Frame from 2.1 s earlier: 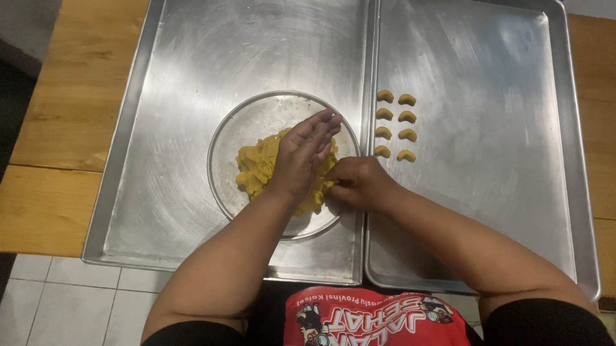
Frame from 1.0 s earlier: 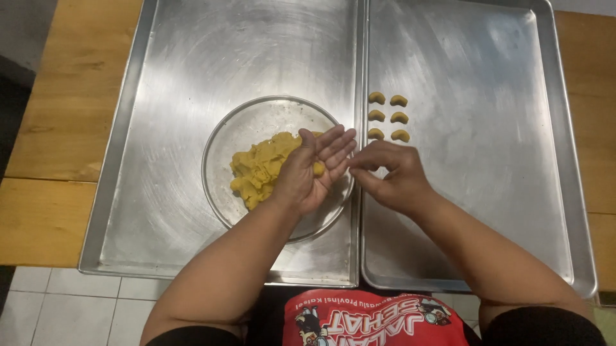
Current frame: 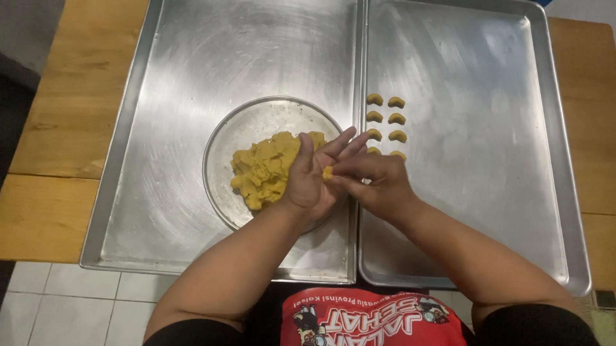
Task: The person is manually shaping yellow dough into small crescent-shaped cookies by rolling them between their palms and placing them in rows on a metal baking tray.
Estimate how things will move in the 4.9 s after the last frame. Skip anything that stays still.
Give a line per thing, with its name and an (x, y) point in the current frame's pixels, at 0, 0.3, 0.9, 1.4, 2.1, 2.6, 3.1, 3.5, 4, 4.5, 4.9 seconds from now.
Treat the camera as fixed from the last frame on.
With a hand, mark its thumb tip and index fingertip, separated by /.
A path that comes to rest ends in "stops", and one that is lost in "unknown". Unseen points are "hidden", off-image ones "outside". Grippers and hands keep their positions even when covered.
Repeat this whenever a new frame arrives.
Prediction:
small yellow dough piece: (328, 173) (355, 183) hidden hidden (405, 196) (400, 195) (396, 195) hidden hidden hidden hidden
left hand: (294, 134)/(355, 128) (312, 130)/(387, 132) (396, 167)/(454, 146) (376, 242)/(406, 146) (365, 138)/(442, 147) (359, 138)/(443, 149) (348, 141)/(417, 167) (359, 136)/(411, 143) (354, 156)/(427, 152) (353, 161)/(406, 159) (351, 147)/(428, 152)
right hand: (335, 179)/(334, 167) (372, 170)/(359, 158) (385, 189)/(424, 121) (373, 220)/(412, 141) (386, 202)/(430, 138) (388, 191)/(427, 122) (448, 169)/(420, 115) (357, 241)/(382, 163) (371, 179)/(421, 133) (400, 177)/(444, 118) (372, 190)/(419, 132)

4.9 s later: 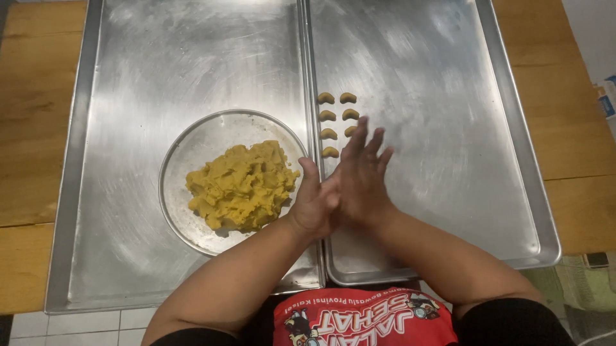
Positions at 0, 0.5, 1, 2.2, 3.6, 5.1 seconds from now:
small yellow dough piece: hidden hidden hidden (327, 186) (340, 169) (376, 93)
left hand: (289, 157)/(370, 149) (292, 157)/(367, 148) (294, 152)/(373, 147) (270, 150)/(329, 134) (312, 157)/(325, 141) (354, 93)/(352, 84)
right hand: (318, 196)/(358, 130) (324, 168)/(371, 121) (332, 171)/(371, 114) (323, 201)/(322, 174) (339, 178)/(339, 157) (375, 98)/(373, 89)

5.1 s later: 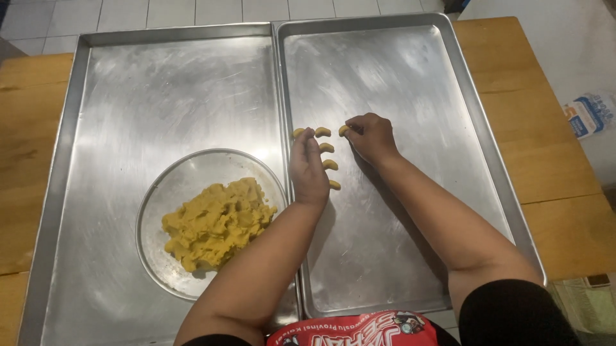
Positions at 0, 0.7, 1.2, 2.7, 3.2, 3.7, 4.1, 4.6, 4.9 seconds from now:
small yellow dough piece: hidden hidden hidden (267, 207) (247, 216) (223, 217) (204, 218) (227, 219) (250, 236)
left hand: (316, 136)/(317, 124) (314, 134)/(315, 122) (320, 141)/(319, 131) (206, 187)/(220, 171) (204, 189)/(230, 170) (211, 187)/(244, 185) (149, 190)/(221, 169) (169, 193)/(239, 168) (195, 200)/(273, 182)
right hand: (349, 131)/(347, 122) (358, 138)/(344, 127) (357, 132)/(346, 124) (271, 217)/(258, 206) (252, 209)/(241, 206) (239, 234)/(220, 226) (263, 225)/(261, 222) (252, 216)/(245, 210) (251, 247)/(252, 221)

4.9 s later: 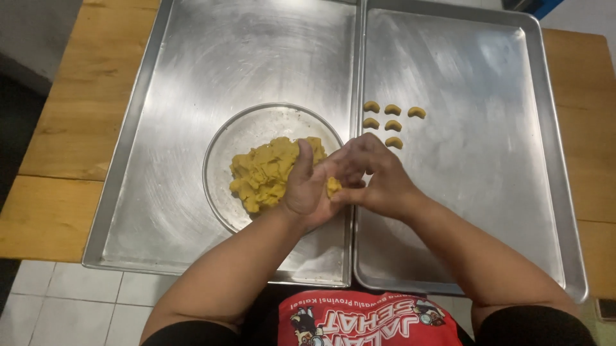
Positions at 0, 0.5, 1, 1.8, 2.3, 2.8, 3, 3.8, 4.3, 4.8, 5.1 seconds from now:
left hand: (295, 140)/(365, 140) (370, 140)/(398, 170) (369, 147)/(438, 163) (353, 148)/(420, 154) (356, 149)/(426, 162) (361, 152)/(430, 166) (372, 146)/(431, 162) (369, 147)/(439, 155) (359, 154)/(432, 165) (363, 149)/(426, 157) (361, 159)/(422, 163)
right hand: (330, 198)/(337, 173) (363, 219)/(379, 160) (385, 202)/(422, 135) (362, 245)/(396, 165) (369, 247)/(401, 163) (366, 224)/(402, 154) (367, 208)/(400, 135) (382, 194)/(433, 130) (372, 215)/(417, 139) (359, 239)/(399, 159) (396, 167)/(448, 124)

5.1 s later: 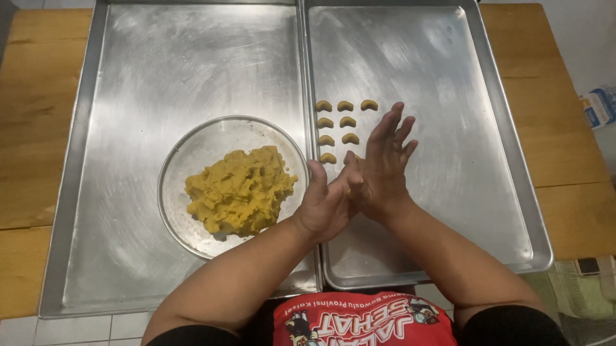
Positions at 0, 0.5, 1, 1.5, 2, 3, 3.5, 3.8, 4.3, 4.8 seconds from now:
small yellow dough piece: hidden hidden hidden (347, 187) (341, 187) (359, 182) (383, 122) (370, 118) stops
left hand: (306, 165)/(370, 158) (302, 159)/(374, 149) (297, 156)/(372, 154) (304, 160)/(363, 171) (288, 155)/(355, 154) (338, 167)/(349, 151) (358, 162)/(365, 154) (362, 167)/(360, 150) (363, 169)/(353, 147) (361, 168)/(350, 147)
right hand: (343, 167)/(387, 117) (348, 161)/(386, 115) (347, 160)/(386, 112) (345, 168)/(391, 107) (344, 206)/(351, 175) (360, 183)/(360, 172) (382, 124)/(388, 117) (371, 119)/(374, 112) (373, 125)/(377, 113) (377, 124)/(379, 118)

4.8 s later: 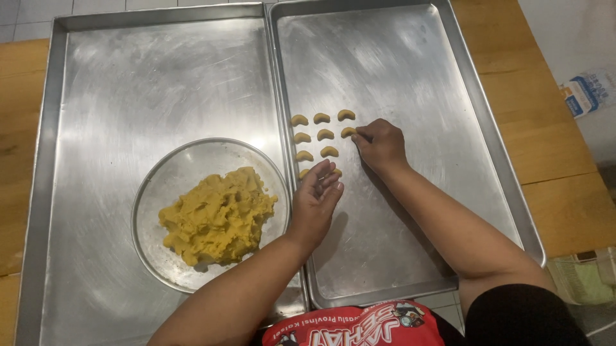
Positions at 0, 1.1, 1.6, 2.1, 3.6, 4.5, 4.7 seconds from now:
left hand: (340, 187)/(328, 164) (205, 180)/(211, 160) (212, 181)/(219, 163) (225, 184)/(228, 165) (207, 199)/(301, 201) (277, 189)/(366, 185) (289, 182)/(356, 186)
right hand: (356, 136)/(358, 129) (270, 219)/(259, 210) (272, 213)/(266, 210) (278, 221)/(270, 203) (266, 248)/(268, 170) (322, 238)/(350, 153) (289, 311)/(292, 216)

